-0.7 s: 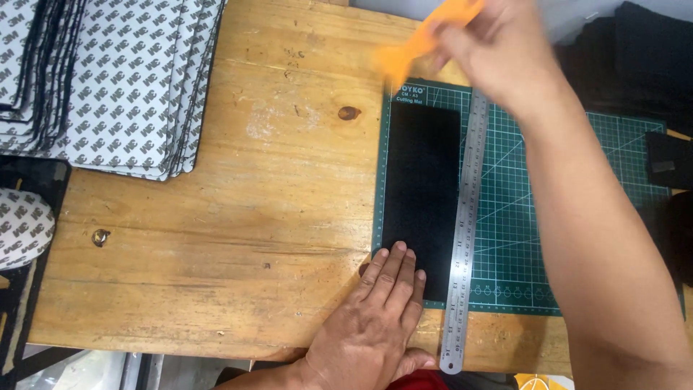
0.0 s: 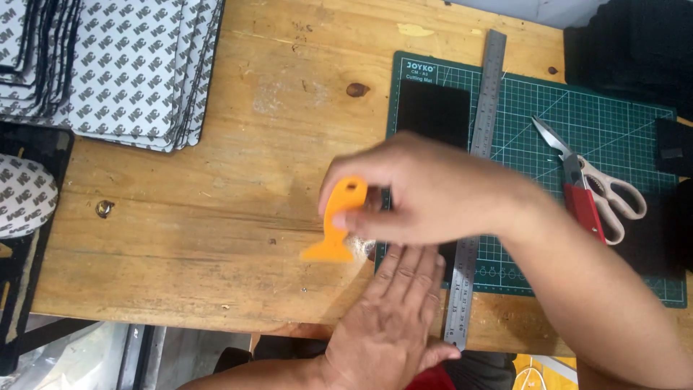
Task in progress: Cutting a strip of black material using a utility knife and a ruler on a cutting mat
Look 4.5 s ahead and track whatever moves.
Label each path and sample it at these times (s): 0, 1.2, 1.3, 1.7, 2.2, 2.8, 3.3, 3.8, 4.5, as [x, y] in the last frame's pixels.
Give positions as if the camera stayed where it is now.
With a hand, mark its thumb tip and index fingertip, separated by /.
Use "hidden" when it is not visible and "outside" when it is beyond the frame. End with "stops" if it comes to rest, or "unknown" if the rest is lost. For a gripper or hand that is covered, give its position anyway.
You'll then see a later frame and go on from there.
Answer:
orange plastic scraper: [338, 222] [345, 268] [360, 243] [342, 234] [378, 144] [418, 47] [411, 67] [426, 73] [385, 151]
black rectangular strip: [430, 163] [430, 163] [430, 163] [430, 163] [430, 163] [430, 163] [431, 185] [444, 189] [437, 183]
left hand: [464, 359]/[444, 262] [469, 383]/[446, 288] [471, 385]/[450, 283] [471, 384]/[447, 289] [472, 384]/[447, 285] [464, 389]/[451, 285] outside/[454, 285] outside/[461, 286] outside/[462, 286]
right hand: [339, 223]/[323, 221] [349, 261]/[339, 266] [362, 229]/[344, 236] [352, 231]/[333, 230] [402, 35]/[401, 37] [423, 38]/[431, 38] [437, 57]/[419, 64] [450, 63]/[433, 66] [396, 123]/[393, 122]

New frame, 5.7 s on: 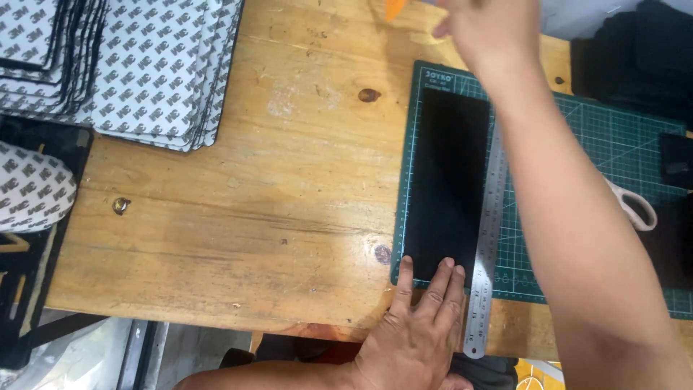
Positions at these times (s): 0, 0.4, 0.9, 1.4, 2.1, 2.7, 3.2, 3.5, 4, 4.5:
orange plastic scraper: [395, 8] [515, 45] [497, 88] outside [370, 134] [463, 106] [404, 179] [421, 115] [598, 50] [631, 153]
black rectangular strip: [446, 186] [446, 186] [320, 103] [288, 65] stops
left hand: outside/[468, 290] [475, 389]/[456, 284] [373, 279]/[333, 197] [347, 239]/[320, 159] [426, 343]/[427, 262] [420, 347]/[425, 262] [410, 359]/[402, 266] [400, 356]/[389, 263] [401, 339]/[403, 262] [447, 360]/[458, 295]
right hand: outside [543, 41]/[540, 46] [520, 82]/[528, 75] outside [389, 116]/[381, 114] [497, 78]/[478, 85] [430, 153]/[426, 161] [449, 89]/[440, 98] [622, 43]/[616, 40] [638, 181]/[637, 160]

